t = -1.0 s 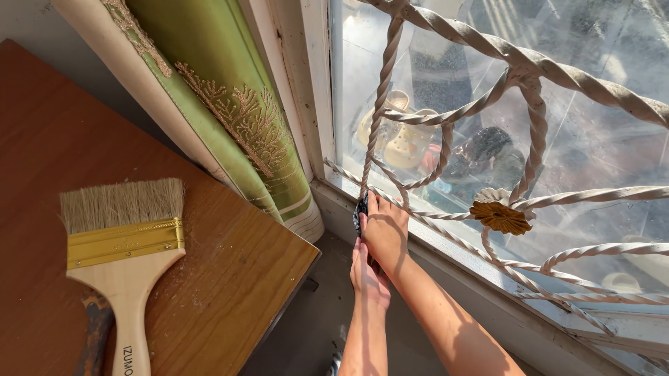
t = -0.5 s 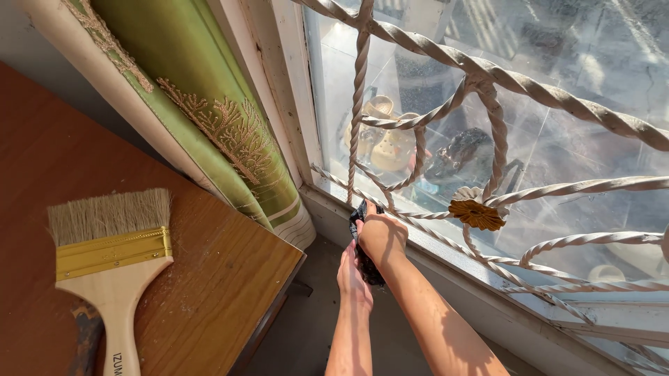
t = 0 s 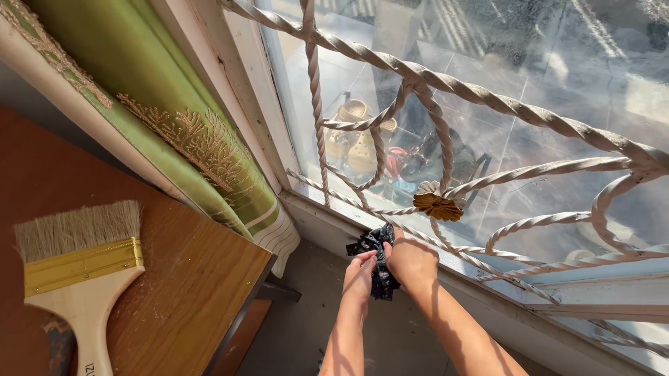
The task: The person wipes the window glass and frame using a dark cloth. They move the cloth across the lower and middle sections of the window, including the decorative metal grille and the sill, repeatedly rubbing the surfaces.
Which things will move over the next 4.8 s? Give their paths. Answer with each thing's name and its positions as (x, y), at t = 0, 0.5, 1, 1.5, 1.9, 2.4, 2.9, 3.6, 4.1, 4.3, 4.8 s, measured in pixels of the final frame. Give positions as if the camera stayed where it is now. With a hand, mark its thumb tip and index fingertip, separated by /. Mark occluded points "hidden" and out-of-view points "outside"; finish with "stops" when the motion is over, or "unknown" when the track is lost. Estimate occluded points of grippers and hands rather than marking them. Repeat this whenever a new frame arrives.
dark patterned cloth: (379, 261) (431, 280) (356, 233) (308, 210) (295, 203) (290, 175) (296, 213) (305, 193) (310, 191) (353, 219) (340, 197)
left hand: (374, 257)/(378, 253) (414, 269)/(418, 266) (356, 250)/(341, 244) (315, 257)/(308, 247) (298, 260)/(295, 253) (297, 248)/(298, 242) (292, 248)/(293, 242) (299, 251)/(302, 243) (298, 252)/(299, 244) (308, 247)/(309, 242) (314, 245)/(316, 241)
right hand: (387, 245)/(398, 237) (461, 278)/(463, 262) (358, 246)/(356, 219) (328, 207)/(320, 197) (308, 200)/(303, 179) (309, 174)/(297, 170) (295, 175)/(297, 184) (322, 196)/(326, 208) (315, 214)/(311, 198) (358, 234)/(357, 223) (350, 217)/(343, 208)

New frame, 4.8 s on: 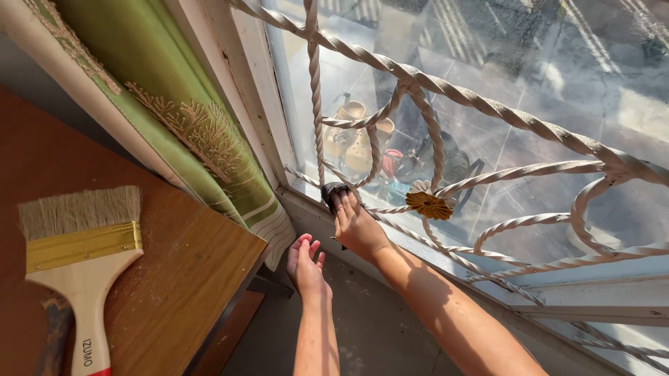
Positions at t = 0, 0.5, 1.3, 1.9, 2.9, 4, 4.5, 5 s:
dark patterned cloth: (333, 195) (409, 243) (417, 265) (436, 283) (499, 333) outside (633, 192) (601, 253)
left hand: (306, 242)/(308, 238) (332, 250)/(335, 244) (367, 260)/(372, 255) (377, 261)/(384, 259) (437, 324)/(443, 322) (487, 365)/(493, 349) (443, 363)/(450, 347) outside/(488, 369)
right hand: (342, 216)/(335, 207) (423, 264)/(418, 253) (441, 276)/(444, 265) (471, 283)/(452, 262) (529, 365)/(522, 335) outside (629, 228)/(610, 203) (615, 288)/(598, 262)

